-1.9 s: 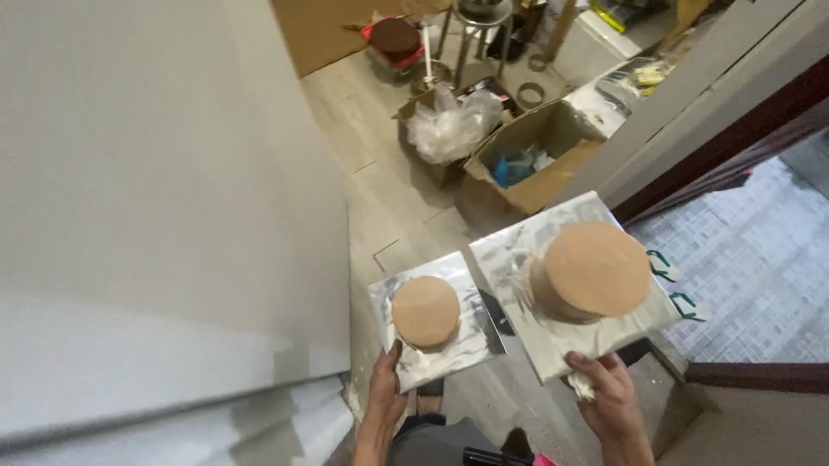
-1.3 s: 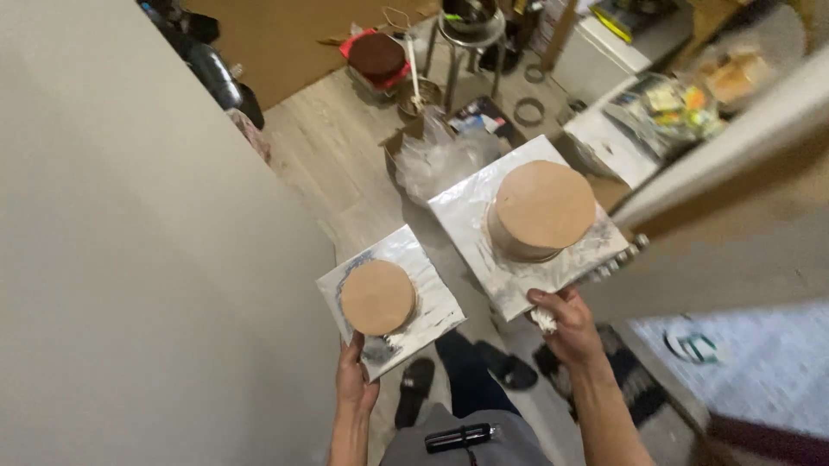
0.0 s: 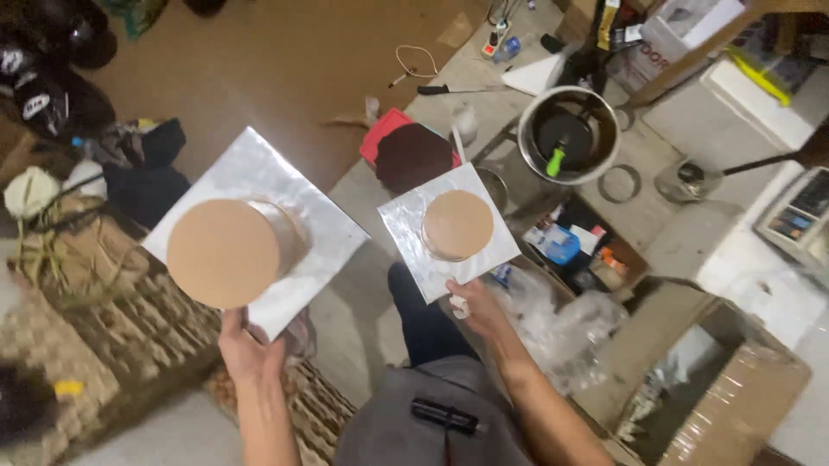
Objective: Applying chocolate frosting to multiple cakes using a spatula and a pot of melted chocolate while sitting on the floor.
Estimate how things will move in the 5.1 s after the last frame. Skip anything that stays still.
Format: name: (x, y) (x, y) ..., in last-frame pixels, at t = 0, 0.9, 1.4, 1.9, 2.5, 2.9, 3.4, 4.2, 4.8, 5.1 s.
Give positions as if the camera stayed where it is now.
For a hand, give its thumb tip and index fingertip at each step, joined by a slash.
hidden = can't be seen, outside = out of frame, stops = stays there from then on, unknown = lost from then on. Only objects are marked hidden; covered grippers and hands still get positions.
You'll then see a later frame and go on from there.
short frosted cake on foil board: (452, 229) (431, 201) (422, 157) stops
tall frosted cake on foil board: (244, 249) (395, 84) (412, 85) (453, 172) (498, 267) (515, 273) (518, 274) (518, 274) (495, 241) (495, 241)
crumpled white tissue: (459, 306) (404, 240) (433, 281) (466, 328) (413, 347) stops
left hand: (229, 292)/(234, 282) (367, 96)/(368, 89) (380, 75)/(392, 67) unknown
right hand: (445, 283)/(448, 268) (413, 227)/(411, 231) (416, 208)/(411, 226) (462, 326)/(467, 323) (429, 344)/(436, 343) (497, 312)/(505, 316) (496, 313)/(505, 317) (501, 315)/(504, 322) (526, 252)/(541, 255) (590, 175)/(585, 182)

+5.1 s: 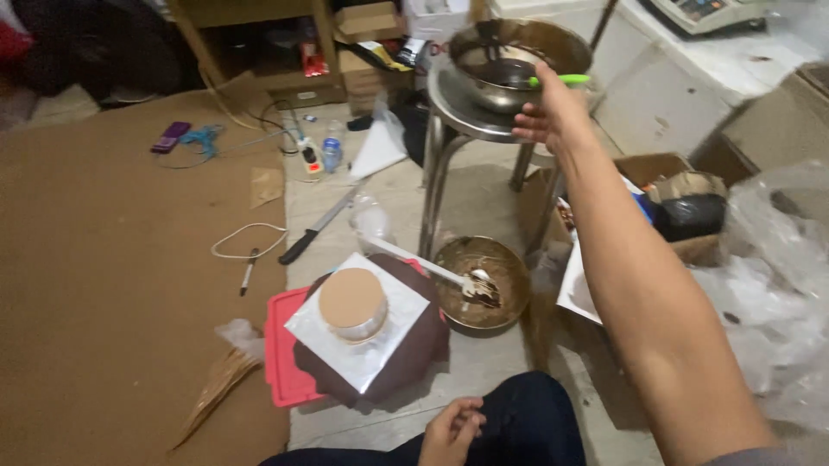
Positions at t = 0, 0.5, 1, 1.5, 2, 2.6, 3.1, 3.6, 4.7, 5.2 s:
metal pot of melted chocolate: (518, 65) (524, 78) (498, 332) (523, 370) (517, 361) (500, 365) (494, 368) (487, 358) (376, 230) (341, 202)
green-handled offset spatula: (538, 82) (560, 89) (542, 354) (580, 379) (597, 380) (580, 380) (536, 375) (579, 390) (442, 220) (394, 199)
left hand: (474, 420)/(480, 405) (429, 412)/(436, 395) (456, 346)/(443, 323) (461, 382)/(460, 361) (454, 384)/(465, 371) (445, 367)/(435, 344) (442, 368)/(432, 354) (432, 372)/(424, 353) (284, 237)/(305, 213) (233, 225)/(284, 195)
right hand: (544, 64)/(538, 87) (582, 101)/(576, 99) (566, 381)/(564, 384) (577, 387)/(573, 379) (576, 415)/(574, 416) (575, 388)/(569, 382) (547, 377)/(548, 365) (582, 396)/(578, 392) (466, 204)/(472, 211) (412, 185)/(423, 181)

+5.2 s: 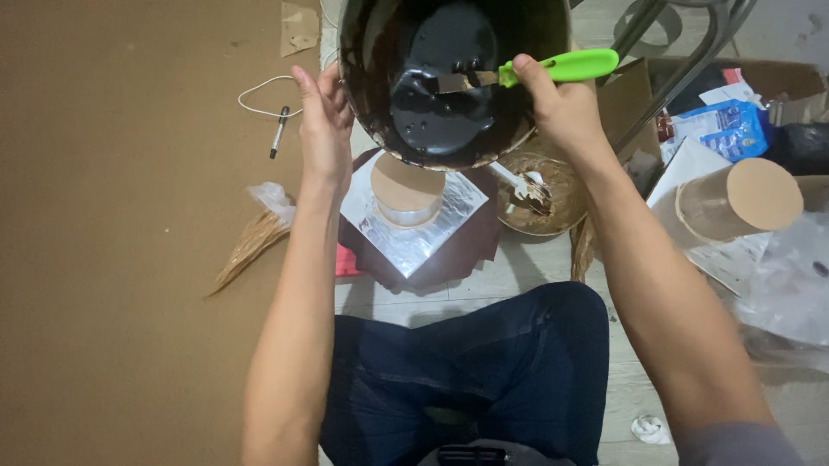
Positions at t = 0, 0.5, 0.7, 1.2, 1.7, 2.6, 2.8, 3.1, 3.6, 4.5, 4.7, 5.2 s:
metal pot of melted chocolate: (453, 65) (442, 62) (442, 64) (438, 65) (432, 62) (429, 62) (431, 62) (445, 67) (427, 53) (410, 62) (401, 58) (394, 69)
green-handled offset spatula: (518, 74) (508, 66) (508, 65) (506, 64) (507, 55) (510, 51) (510, 54) (501, 78) (500, 54) (442, 200) (444, 221) (465, 219)
left hand: (298, 77)/(355, 52) (286, 79)/(343, 50) (286, 78)/(345, 49) (282, 76)/(339, 45) (281, 68)/(335, 34) (277, 63)/(333, 26) (289, 55)/(337, 27) (357, 43)/(372, 61) (339, 45)/(358, 72) (327, 62)/(349, 89) (322, 62)/(338, 89) (311, 60)/(333, 85)
right hand: (524, 64)/(533, 63) (512, 57)/(523, 34) (511, 57)/(525, 26) (510, 54)/(521, 29) (511, 47)/(532, 13) (514, 42)/(513, 49) (516, 48)/(534, 25) (514, 63)/(503, 70) (512, 37)/(507, 44) (442, 226)/(446, 201) (444, 247)/(446, 222) (470, 239)/(468, 217)

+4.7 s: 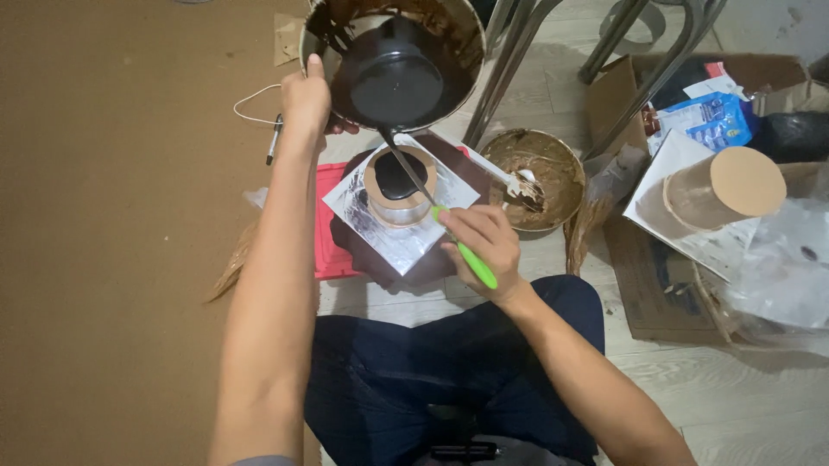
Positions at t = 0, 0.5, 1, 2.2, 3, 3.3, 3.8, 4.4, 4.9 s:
metal pot of melted chocolate: (392, 54) (386, 64) (360, 59) outside hidden hidden hidden hidden hidden
green-handled offset spatula: (438, 211) (459, 208) (485, 201) (472, 204) (469, 215) (490, 203) (484, 205) (456, 191) (479, 170)
dark brown cake turntable: (412, 214) (412, 214) (412, 214) (412, 214) (412, 214) (404, 207) (408, 205) stops
left hand: (314, 61)/(331, 88) (304, 58)/(326, 83) (274, 48)/(295, 76) outside (338, 210)/(334, 205) (347, 223)/(334, 217) (360, 246)/(340, 247) (360, 233)/(340, 230) (356, 230)/(335, 217)
right hand: (439, 236)/(440, 211) (464, 227)/(461, 206) (486, 220)/(483, 197) (497, 221)/(484, 211) (484, 261)/(472, 244) (508, 239)/(497, 194) (490, 219)/(487, 189) (465, 202)/(454, 188) (484, 178)/(477, 160)

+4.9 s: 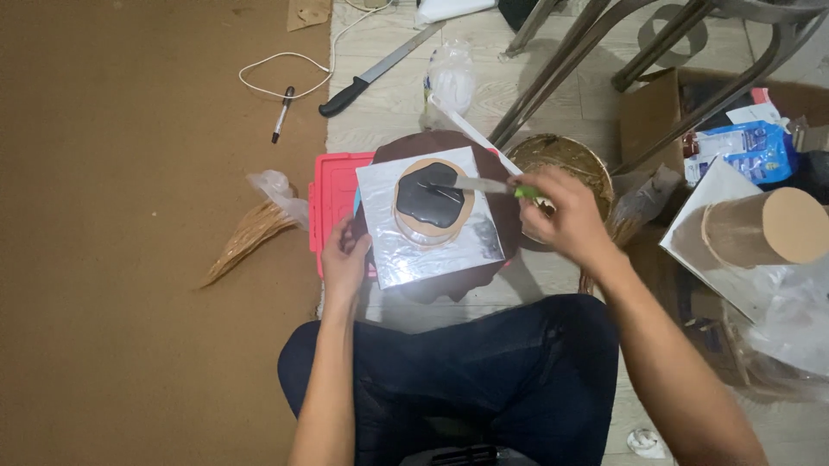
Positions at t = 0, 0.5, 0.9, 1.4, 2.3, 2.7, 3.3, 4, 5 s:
green-handled offset spatula: (516, 190) (509, 193) (521, 224) (525, 236) (516, 233) (515, 236) (512, 242) (514, 254) (517, 266)
left hand: (371, 234)/(348, 217) (376, 252)/(352, 232) (436, 295)/(411, 283) (435, 293)/(430, 290) (445, 309)/(429, 289) (436, 306)/(415, 296) (422, 303)/(402, 299) (440, 305)/(420, 293) (410, 291)/(403, 275)
right hand: (519, 200)/(515, 180) (516, 201)/(506, 189) (526, 237)/(516, 223) (530, 248)/(523, 233) (521, 247)/(512, 230) (522, 250)/(513, 234) (520, 254)/(512, 239) (520, 266)/(513, 251) (527, 276)/(520, 265)

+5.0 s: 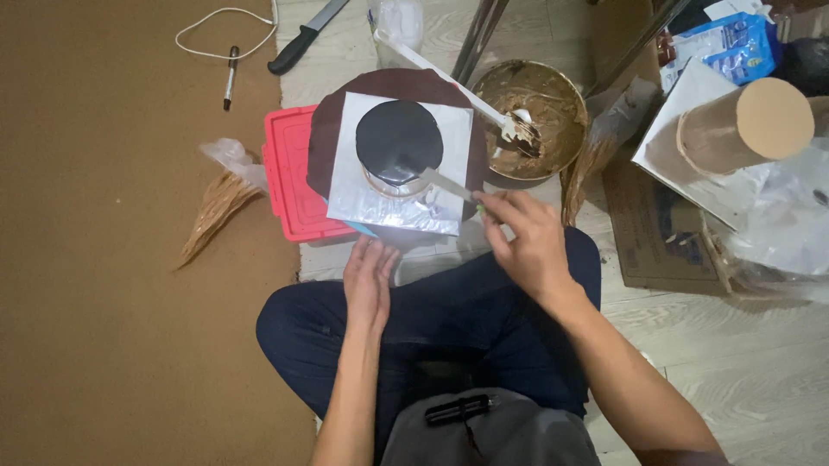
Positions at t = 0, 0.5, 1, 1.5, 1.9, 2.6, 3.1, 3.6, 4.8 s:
green-handled offset spatula: (474, 201) (482, 205) (473, 197) (496, 177) (497, 187) (500, 187) (497, 189) (495, 180) (475, 169)
left hand: (379, 244)/(372, 231) (387, 245)/(382, 231) (348, 237)/(345, 225) (358, 238)/(350, 223) (366, 239)/(360, 227) (369, 238)/(360, 223) (362, 234)/(354, 220) (350, 234)/(344, 232) (334, 227)/(327, 219)
right hand: (486, 210)/(477, 199) (491, 215)/(480, 199) (484, 207)/(473, 190) (502, 191)/(494, 175) (501, 199)/(496, 181) (504, 194)/(497, 179) (503, 198)/(496, 184) (500, 191)/(494, 175) (481, 181)/(475, 165)

